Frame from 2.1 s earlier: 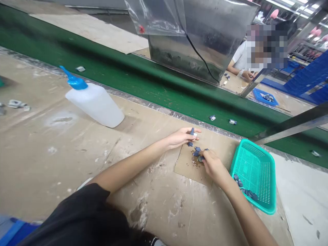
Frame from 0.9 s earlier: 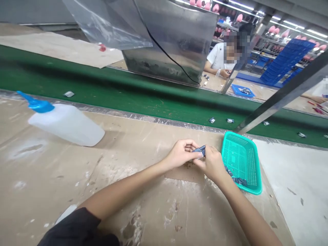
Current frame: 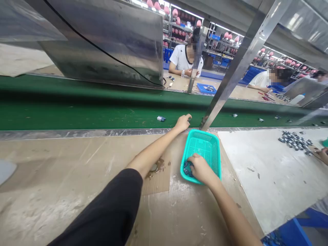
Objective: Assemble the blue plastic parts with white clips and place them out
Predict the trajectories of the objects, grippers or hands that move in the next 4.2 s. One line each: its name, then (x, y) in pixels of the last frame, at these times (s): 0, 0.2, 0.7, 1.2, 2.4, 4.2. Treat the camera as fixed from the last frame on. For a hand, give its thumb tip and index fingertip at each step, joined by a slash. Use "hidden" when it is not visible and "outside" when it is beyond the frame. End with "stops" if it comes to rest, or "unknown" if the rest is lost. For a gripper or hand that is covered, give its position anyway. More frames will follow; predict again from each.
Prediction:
blue part with white clip: (189, 119) (172, 124) (129, 164) (123, 163) (135, 177) (157, 126)
blue part with white clip: outside outside outside outside outside (40, 130)
small blue plastic cap: hidden (194, 154) (153, 162) hidden (145, 172) hidden
left hand: (189, 124)/(192, 119) (176, 129)/(176, 122) (140, 165)/(145, 152) (138, 167)/(144, 152) (141, 176)/(148, 166) (76, 124)/(68, 118)

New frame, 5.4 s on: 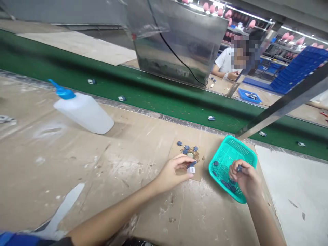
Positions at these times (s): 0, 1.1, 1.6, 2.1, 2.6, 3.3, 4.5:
blue part with white clip: (191, 167) (151, 158) (149, 159) (149, 161) (155, 166) (214, 179) (189, 114)
blue part with white clip: (121, 98) (121, 98) (121, 98) (121, 98) (121, 98) (121, 98) (170, 121)
small blue plastic cap: (239, 168) (197, 155) (188, 154) (177, 161) (177, 165) (211, 180) hidden
left hand: (191, 175)/(195, 163) (168, 165)/(173, 155) (167, 165)/(173, 156) (169, 166)/(174, 158) (170, 169)/(176, 163) (204, 177)/(215, 176) (173, 122)/(176, 117)
right hand: (238, 167)/(235, 169) (197, 156)/(196, 152) (191, 156)/(189, 153) (177, 162)/(187, 157) (177, 169)/(187, 166) (216, 185)/(204, 161) (218, 164)/(218, 163)

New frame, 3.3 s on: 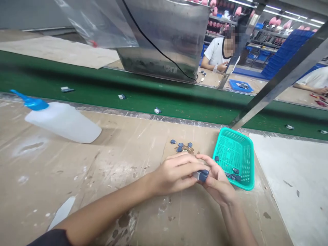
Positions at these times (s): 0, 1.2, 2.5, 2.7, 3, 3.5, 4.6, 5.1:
blue part with white clip: (200, 176) (171, 111) stops
blue part with white clip: (157, 111) (169, 122) (181, 148) (181, 149) (183, 150) (195, 145) (197, 120) (197, 120)
blue part with white clip: (122, 96) (122, 96) (122, 96) (122, 96) (122, 96) (122, 96) (178, 118) (175, 140)
small blue plastic cap: hidden hidden (181, 150) (180, 149) (184, 149) (199, 145) hidden hidden
left hand: (197, 174)/(207, 171) (165, 122)/(168, 116) (175, 154)/(177, 147) (176, 154)/(179, 148) (179, 153)/(183, 147) (194, 150)/(197, 143) (174, 116)/(179, 114) (170, 143)/(169, 138)
right hand: (208, 181)/(197, 157) (215, 158)/(215, 158) (179, 150)/(189, 142) (178, 153)/(190, 144) (183, 151)/(193, 146) (197, 148)/(203, 145) (229, 165)/(226, 163) (212, 148)/(210, 146)

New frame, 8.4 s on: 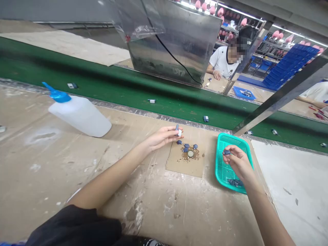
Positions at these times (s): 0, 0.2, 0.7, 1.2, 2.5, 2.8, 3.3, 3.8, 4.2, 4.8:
blue part with white clip: (178, 131) (179, 137) (174, 137) (172, 139) (183, 140) (192, 146) (198, 119) (178, 113) stops
blue part with white clip: (152, 101) (152, 101) (152, 101) (152, 101) (152, 101) (152, 101) (152, 101) (152, 101) (164, 112) (179, 124)
small blue plastic cap: (227, 152) (209, 144) (192, 151) (189, 153) (198, 140) (201, 145) hidden hidden hidden hidden
teal plastic basket: (234, 163) (234, 163) (234, 163) (234, 163) (234, 163) (234, 163) (234, 163) (242, 164) (239, 167) (239, 168)
left hand: (178, 133)/(182, 130) (182, 141)/(185, 137) (182, 140)/(185, 136) (185, 143)/(185, 137) (196, 145)/(193, 140) (199, 149)/(197, 144) (196, 124)/(196, 120) (200, 113)/(202, 110) (201, 119)/(203, 117) (184, 128)/(178, 124)
right hand: (225, 154)/(226, 150) (209, 148)/(211, 143) (193, 153)/(189, 151) (195, 155)/(189, 154) (189, 149)/(196, 136) (195, 149)/(199, 149) (218, 149)/(220, 140) (236, 178)/(231, 173) (229, 179)/(222, 179) (230, 175)/(227, 173)

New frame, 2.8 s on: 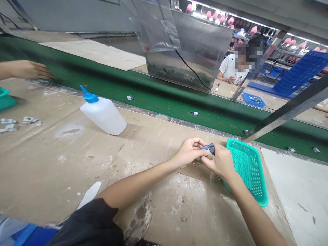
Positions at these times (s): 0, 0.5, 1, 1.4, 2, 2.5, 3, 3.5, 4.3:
blue part with white clip: (207, 148) (211, 123) (193, 116) stops
blue part with white clip: (195, 113) (195, 113) (195, 113) (193, 118) (189, 127) (187, 127) (187, 128) (194, 144) (205, 162)
small blue plastic cap: hidden hidden hidden hidden (240, 178) (207, 156) (199, 156) (206, 145) (210, 163)
left hand: (210, 152)/(208, 148) (206, 128)/(206, 124) (209, 117)/(211, 114) (210, 123)/(212, 121) (194, 131)/(188, 127) (186, 129)/(185, 126) (189, 134)/(187, 128) (196, 150)/(198, 143) (204, 164)/(211, 160)
right hand: (205, 153)/(209, 153) (228, 155)/(230, 145) (246, 186)/(240, 181) (238, 186)/(230, 185) (240, 182)/(236, 180) (210, 157)/(207, 156) (203, 158)/(201, 160) (208, 148)/(219, 147) (213, 163)/(206, 153)

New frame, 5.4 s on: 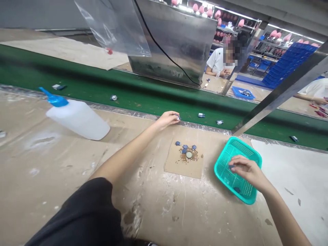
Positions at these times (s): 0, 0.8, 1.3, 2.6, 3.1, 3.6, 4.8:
blue part with white clip: (178, 118) (186, 133) (189, 142) (211, 152) (184, 114) stops
blue part with white clip: (114, 98) (114, 98) (114, 98) (114, 98) (141, 106) (161, 112) (172, 141)
small blue plastic cap: (231, 166) (192, 142) (188, 140) (211, 153) hidden hidden hidden
left hand: (178, 119)/(179, 116) (182, 140)/(182, 131) (186, 146)/(185, 140) (204, 156)/(209, 150) (164, 108)/(163, 105) (161, 110)/(158, 111) (190, 149)/(194, 143)
right hand: (231, 169)/(228, 167) (194, 143)/(201, 141) (191, 142)/(200, 141) unknown

